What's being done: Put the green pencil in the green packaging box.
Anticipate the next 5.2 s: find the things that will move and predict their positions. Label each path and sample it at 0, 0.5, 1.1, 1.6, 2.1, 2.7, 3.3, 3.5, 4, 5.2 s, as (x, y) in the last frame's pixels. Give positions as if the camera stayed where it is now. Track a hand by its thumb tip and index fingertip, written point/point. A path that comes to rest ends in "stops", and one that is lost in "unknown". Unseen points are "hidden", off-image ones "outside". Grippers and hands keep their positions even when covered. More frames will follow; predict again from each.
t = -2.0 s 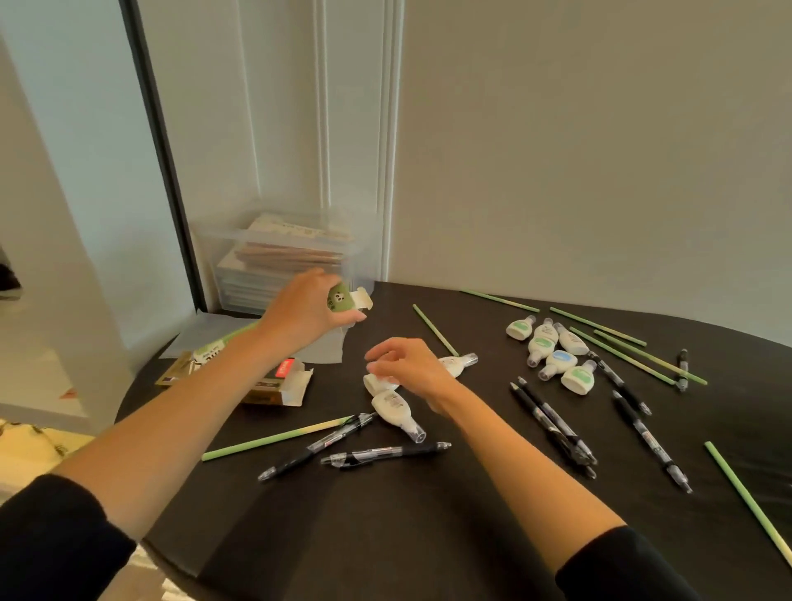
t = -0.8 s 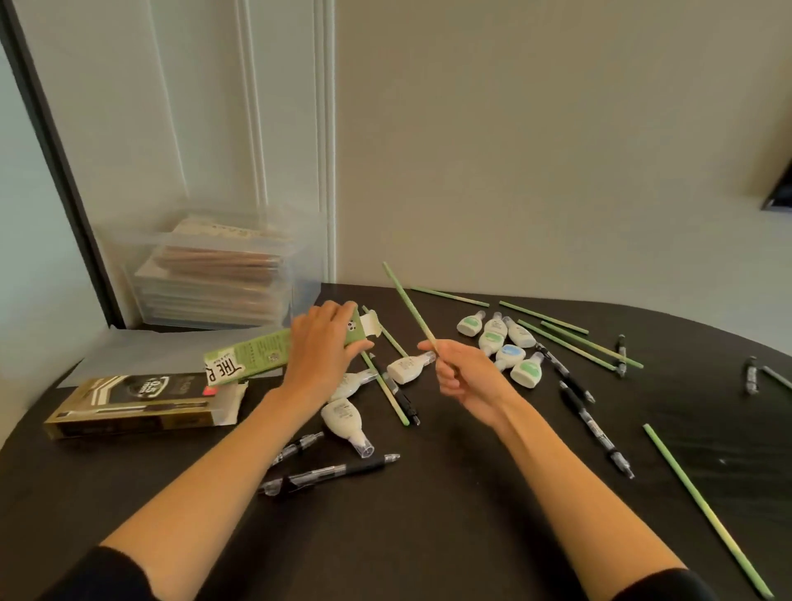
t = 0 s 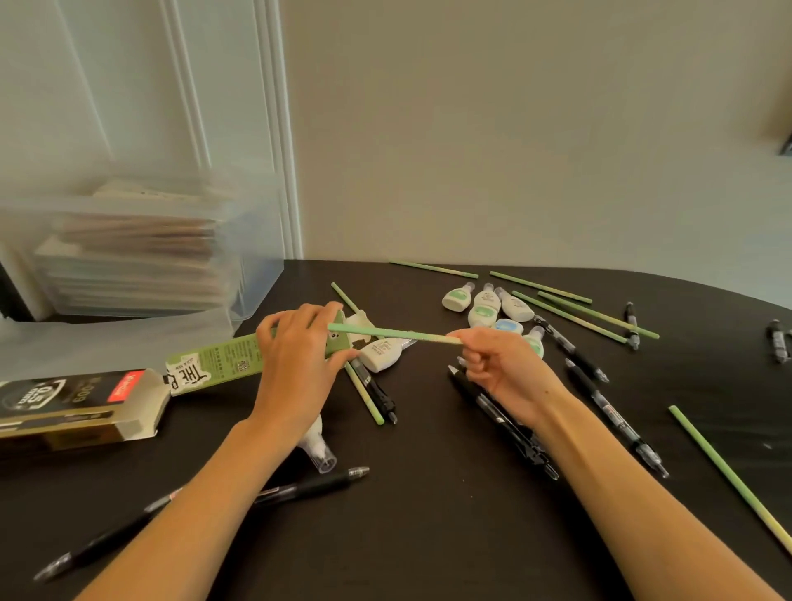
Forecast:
green pencil packaging box: (257, 353) (241, 353) (277, 341) (283, 344) (271, 338) (270, 343) (272, 346) (278, 344) (256, 341) (274, 346)
green pencil: (396, 333) (400, 326) (408, 334) (371, 341) hidden hidden hidden hidden hidden hidden
green pencil: (359, 387) (359, 387) (359, 387) (359, 387) (359, 387) (423, 330) (415, 331) (378, 336) hidden hidden
green pencil: (355, 309) (355, 309) (355, 309) (355, 309) (355, 309) (355, 309) (355, 309) (355, 309) (355, 309) (445, 318)
left hand: (354, 347)/(338, 300) (340, 340)/(324, 291) (359, 371)/(356, 314) (366, 345)/(357, 281) (347, 348)/(334, 288) (351, 349)/(342, 293) (356, 344)/(345, 288) (359, 350)/(352, 292) (341, 340)/(330, 286) (354, 355)/(345, 300)
right hand: (460, 337)/(441, 338) (475, 326)/(452, 328) (461, 325)/(449, 317) (425, 322)/(415, 316) (356, 411)/(373, 397) (481, 317)/(468, 318) (477, 307)/(459, 312) (427, 318)/(408, 320) (399, 309)/(386, 311) (513, 328)/(504, 324)

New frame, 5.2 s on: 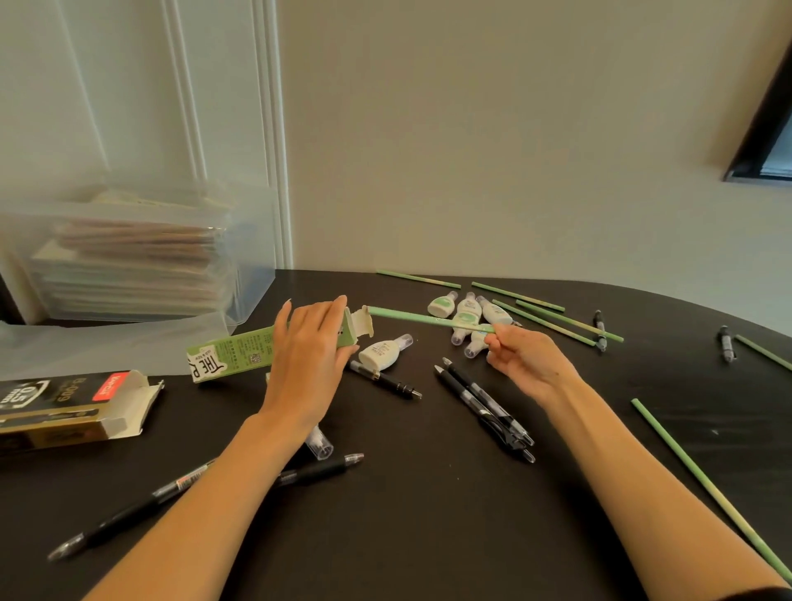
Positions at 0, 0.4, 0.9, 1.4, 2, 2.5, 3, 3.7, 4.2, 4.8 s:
green pencil packaging box: (271, 346) (284, 345) (274, 348) (310, 349) (425, 358) (430, 361) (419, 353) (401, 337) (437, 305) (447, 309)
green pencil: (710, 488) (710, 488) (710, 488) (710, 488) (706, 475) (702, 465) (563, 357) hidden hidden hidden
pair of green pencils: (557, 322) (557, 322) (557, 322) (557, 322) (557, 322) (557, 322) (557, 322) (557, 322) (557, 322) (540, 317)
left hand: (346, 355)/(339, 303) (357, 359)/(348, 302) (351, 354)/(343, 301) (378, 373)/(377, 312) (492, 382)/(492, 322) (502, 379)/(499, 322) (498, 358)/(492, 302) (477, 320)/(452, 268) (509, 316)/(503, 269) (506, 304)/(502, 258)
right hand: (492, 330)/(484, 325) (498, 324)/(485, 322) (513, 300)/(502, 300) (399, 339)/(396, 336) (612, 385)/(635, 381) (639, 400)/(628, 413) (539, 347)/(516, 336) (515, 274)/(518, 261) (625, 355)/(624, 341) (548, 330)/(570, 335)

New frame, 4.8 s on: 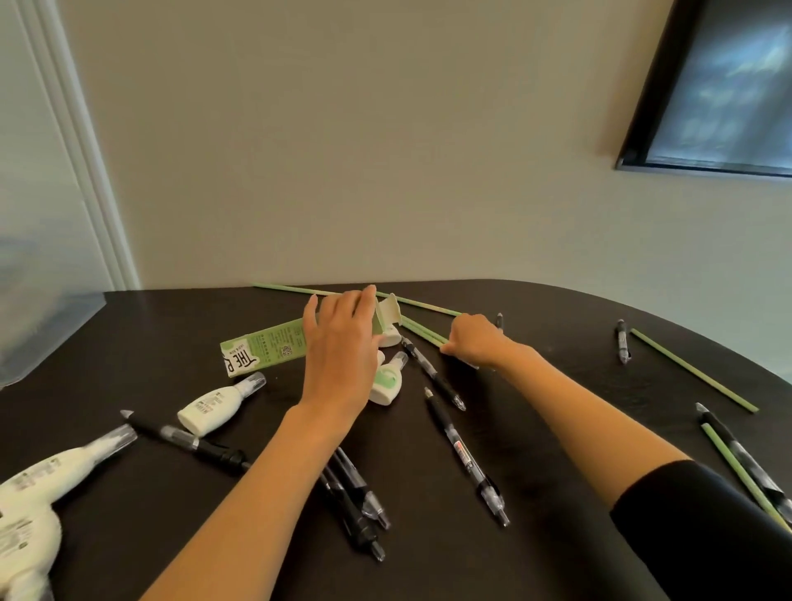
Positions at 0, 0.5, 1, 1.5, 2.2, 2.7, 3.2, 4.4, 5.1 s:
green pencil packaging box: (302, 340) (238, 344) (135, 392) (111, 403) (112, 401) (117, 411) (120, 408) (203, 295) (180, 291)
pair of green pencils: (427, 333) (441, 310) (334, 372) (254, 409) (260, 427) (197, 392) hidden hidden hidden
green pencil: (421, 305) (421, 305) (421, 305) (421, 305) (421, 305) (421, 305) (421, 305) (404, 306) (305, 291)
left hand: (378, 326)/(369, 270) (329, 364)/(318, 298) (242, 407)/(232, 337) (230, 380)/(211, 312) (231, 397)/(219, 325) (238, 387)/(218, 315) (237, 391)/(212, 319) (283, 273)/(270, 256) (256, 262)/(239, 227)
right hand: (442, 344)/(462, 350) (425, 317)/(426, 326) (339, 392)/(341, 416) (349, 401)/(340, 439) (360, 409)/(374, 456) (265, 356)/(285, 336) (284, 383)/(242, 357) (415, 307)/(427, 311) (330, 289)/(331, 289)

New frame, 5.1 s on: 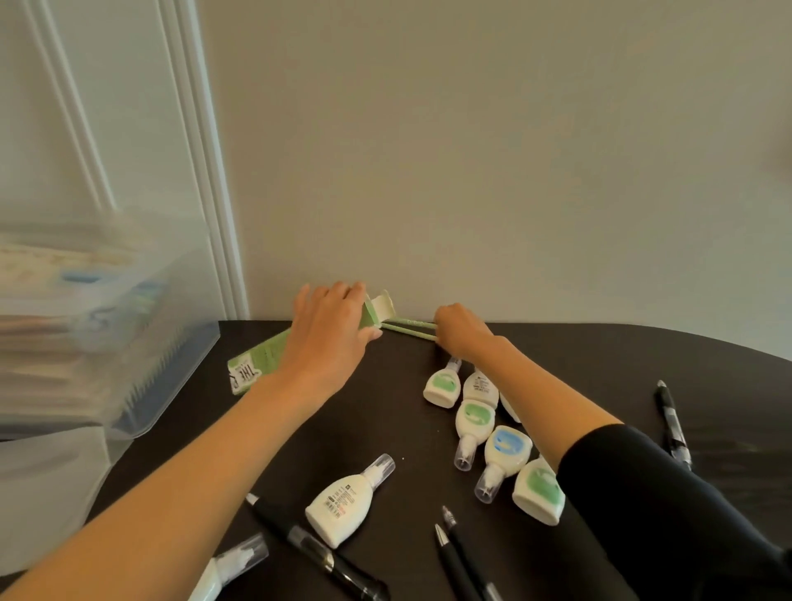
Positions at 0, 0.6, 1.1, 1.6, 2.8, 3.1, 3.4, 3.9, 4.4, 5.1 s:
green pencil packaging box: (302, 344) (287, 364) (311, 537) (331, 515) (349, 539) (339, 539) (322, 537) (333, 546) (599, 535) outside
green pencil: (416, 333) (519, 298) (655, 549) (605, 574) (550, 586) (522, 597) outside hidden hidden hidden
green pencil: (406, 322) (484, 287) (599, 466) (543, 488) (528, 522) (501, 512) (484, 511) hidden hidden hidden
left hand: (383, 315)/(364, 271) (401, 333)/(380, 261) (474, 492)/(440, 374) (447, 524)/(434, 432) (488, 559)/(482, 449) (477, 550)/(460, 441) (459, 531)/(440, 432) (469, 556)/(457, 456) (765, 574)/(752, 459) outside
right hand: (444, 332)/(443, 331) (475, 328)/(470, 328) (562, 459)/(538, 462) (549, 532)/(550, 585) (600, 541)/(580, 513) (526, 497)/(545, 480) (528, 508)/(512, 490) (524, 590)/(450, 482) outside outside

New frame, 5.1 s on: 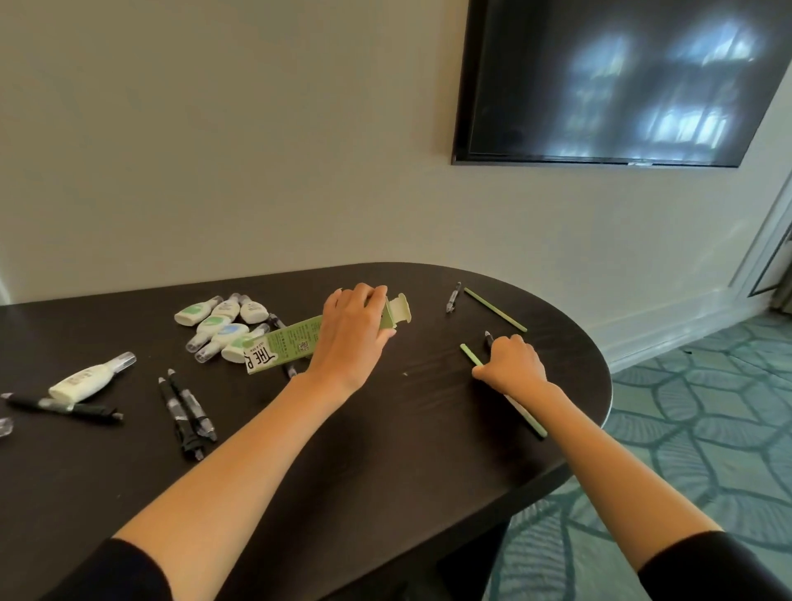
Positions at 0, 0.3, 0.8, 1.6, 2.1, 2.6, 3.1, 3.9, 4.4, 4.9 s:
green pencil packaging box: (317, 336) (331, 324) (350, 300) (265, 286) (2, 353) (41, 338) (31, 337) (69, 348) (56, 339) (59, 321)
green pencil: (504, 390) (478, 374) (510, 303) (420, 270) (194, 318) (147, 310) (108, 332) (100, 308) (66, 286) hidden
green pencil: (495, 310) (495, 310) (495, 307) (421, 245) (210, 301) (177, 303) (142, 326) (143, 303) (116, 281) hidden
black click pen: (493, 347) (473, 362) (465, 354) stops
left hand: (397, 318)/(385, 274) (410, 307)/(400, 266) (417, 287)/(408, 255) (348, 271)/(339, 238) (102, 337)/(84, 285) (103, 335)/(84, 288) (92, 336)/(82, 289) (140, 341)/(134, 298) (128, 320)/(105, 279) (129, 293)/(96, 250)
right hand: (473, 367)/(493, 358) (463, 346)/(474, 357) (495, 310)/(508, 305) (410, 252)/(402, 255) (200, 304)/(182, 318) (182, 351)/(164, 349) (180, 354)/(179, 379) (181, 288)/(175, 289) (122, 272)/(125, 274) (125, 255)/(101, 256)

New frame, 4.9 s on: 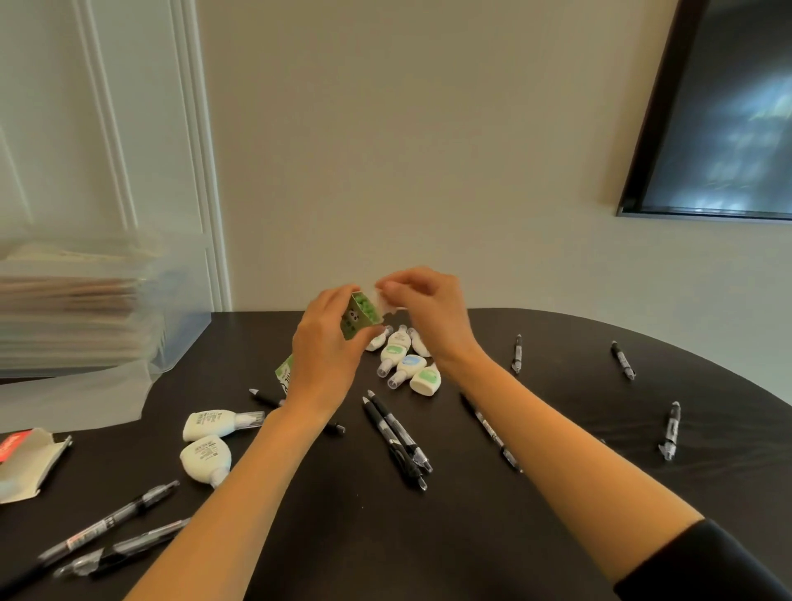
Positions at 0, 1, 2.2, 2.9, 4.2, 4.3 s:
green pencil packaging box: (328, 340) (353, 386) (346, 386) (346, 384) (183, 204) (172, 205)
left hand: (381, 322)/(359, 283) (364, 321)/(337, 321) (350, 311)/(329, 299) (355, 336)/(338, 300) (129, 214)/(144, 178) (102, 213)/(123, 189)
right hand: (386, 290)/(375, 290) (379, 307)/(360, 314) (353, 300)/(345, 298) (364, 308)/(353, 304) (238, 215)/(235, 212) (217, 209)/(225, 207)

